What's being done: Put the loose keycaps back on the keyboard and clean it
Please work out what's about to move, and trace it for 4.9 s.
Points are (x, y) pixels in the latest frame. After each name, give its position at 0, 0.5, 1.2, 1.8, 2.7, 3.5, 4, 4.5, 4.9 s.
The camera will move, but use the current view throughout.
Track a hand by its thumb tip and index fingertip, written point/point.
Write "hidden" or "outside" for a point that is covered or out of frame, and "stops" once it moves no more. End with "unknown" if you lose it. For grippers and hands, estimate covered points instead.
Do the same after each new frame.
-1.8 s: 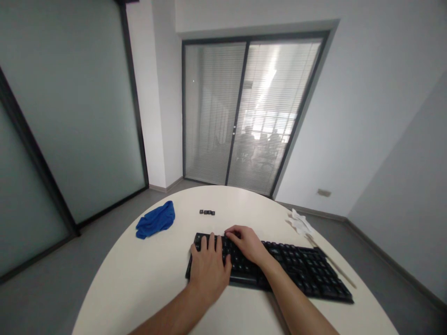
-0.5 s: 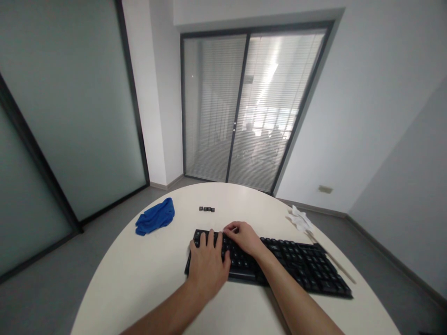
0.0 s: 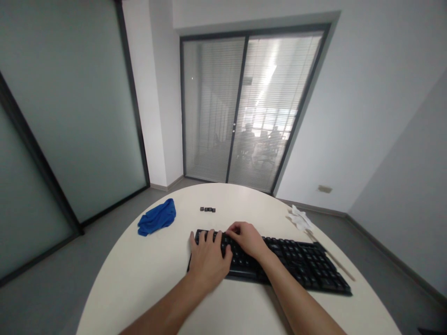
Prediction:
black keycap: (202, 208) (202, 208) (202, 209) (201, 227) (201, 229) (201, 231) (202, 231) (200, 231) (199, 228)
left hand: (226, 244)/(223, 232) (195, 217)/(197, 213) (202, 211)/(203, 209) (199, 228)/(201, 225) (199, 230)/(202, 228) (201, 231)/(204, 233) (199, 233)/(206, 234) (199, 231)/(204, 230) (199, 229)/(202, 227)
right hand: (228, 231)/(228, 233) (231, 261)/(229, 238) stops

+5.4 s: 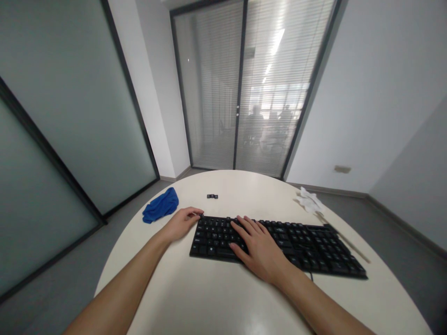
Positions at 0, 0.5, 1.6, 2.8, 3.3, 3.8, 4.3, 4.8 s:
black keycap: (209, 196) (209, 196) (209, 196) (212, 215) (212, 216) (214, 217) (226, 214) (226, 214)
left hand: (201, 216)/(204, 214) (200, 218)/(205, 220) (202, 206)/(203, 202) (211, 215)/(214, 214) (210, 217)/(213, 217) (212, 218)/(216, 218) (206, 216)/(208, 221) (211, 212)/(214, 213)

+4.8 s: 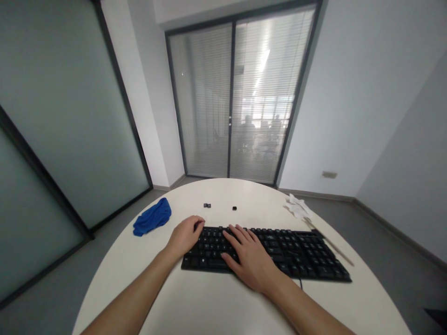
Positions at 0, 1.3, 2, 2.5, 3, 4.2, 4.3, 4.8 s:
black keycap: (235, 208) (215, 214) (204, 225) (202, 222) (205, 225) (204, 224) (204, 225) (206, 228)
left hand: (202, 222)/(206, 223) (214, 215)/(218, 213) (204, 227)/(209, 224) (204, 222)/(205, 221) (207, 222)/(209, 222) (204, 226)/(207, 225) stops

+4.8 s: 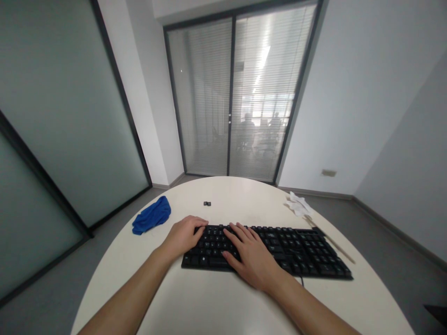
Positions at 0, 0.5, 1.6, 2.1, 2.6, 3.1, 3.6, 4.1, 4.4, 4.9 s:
black keycap: (205, 203) (205, 203) (204, 204) (204, 211) (210, 224) stops
left hand: (204, 228)/(209, 226) (206, 231)/(210, 230) (204, 206)/(207, 204) (204, 214)/(206, 211) (210, 223)/(214, 222) (209, 223)/(213, 223) (210, 225)/(213, 224) (210, 225)/(214, 225) (210, 225)/(215, 224) (212, 224)/(215, 229)

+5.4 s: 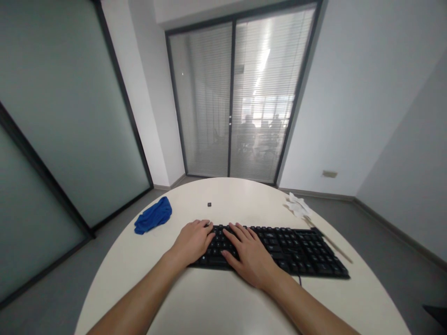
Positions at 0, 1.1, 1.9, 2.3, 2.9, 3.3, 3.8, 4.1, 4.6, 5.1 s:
black keycap: (210, 205) (210, 205) (213, 221) (215, 224) (218, 226) hidden hidden hidden hidden hidden
left hand: (214, 234)/(216, 229) (209, 207)/(212, 206) (211, 222)/(216, 218) (212, 225)/(218, 223) (213, 227)/(220, 227) (212, 232)/(220, 229) (216, 231)/(221, 231) (219, 237)/(221, 229) (219, 234)/(220, 229) (178, 209)/(175, 198)

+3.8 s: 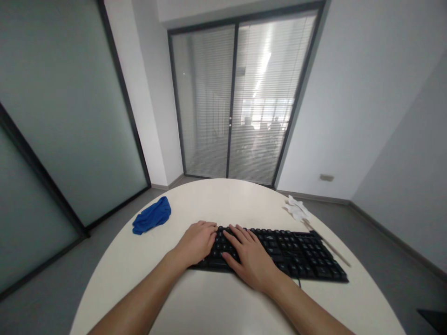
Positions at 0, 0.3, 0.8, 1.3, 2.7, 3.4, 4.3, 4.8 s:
blue cleaning cloth: (152, 216) (152, 216) (152, 216) (152, 216) (200, 230) (195, 235) (195, 240) (194, 243)
left hand: (216, 233)/(221, 232) (220, 239)/(222, 231) (219, 236)/(220, 231) (178, 209)/(175, 198) (198, 239)/(207, 229) (189, 250)/(201, 234) (190, 252)/(197, 243) (189, 255)/(198, 243)
right hand: (225, 255)/(223, 233) (223, 268)/(223, 233) (229, 275)/(224, 235) stops

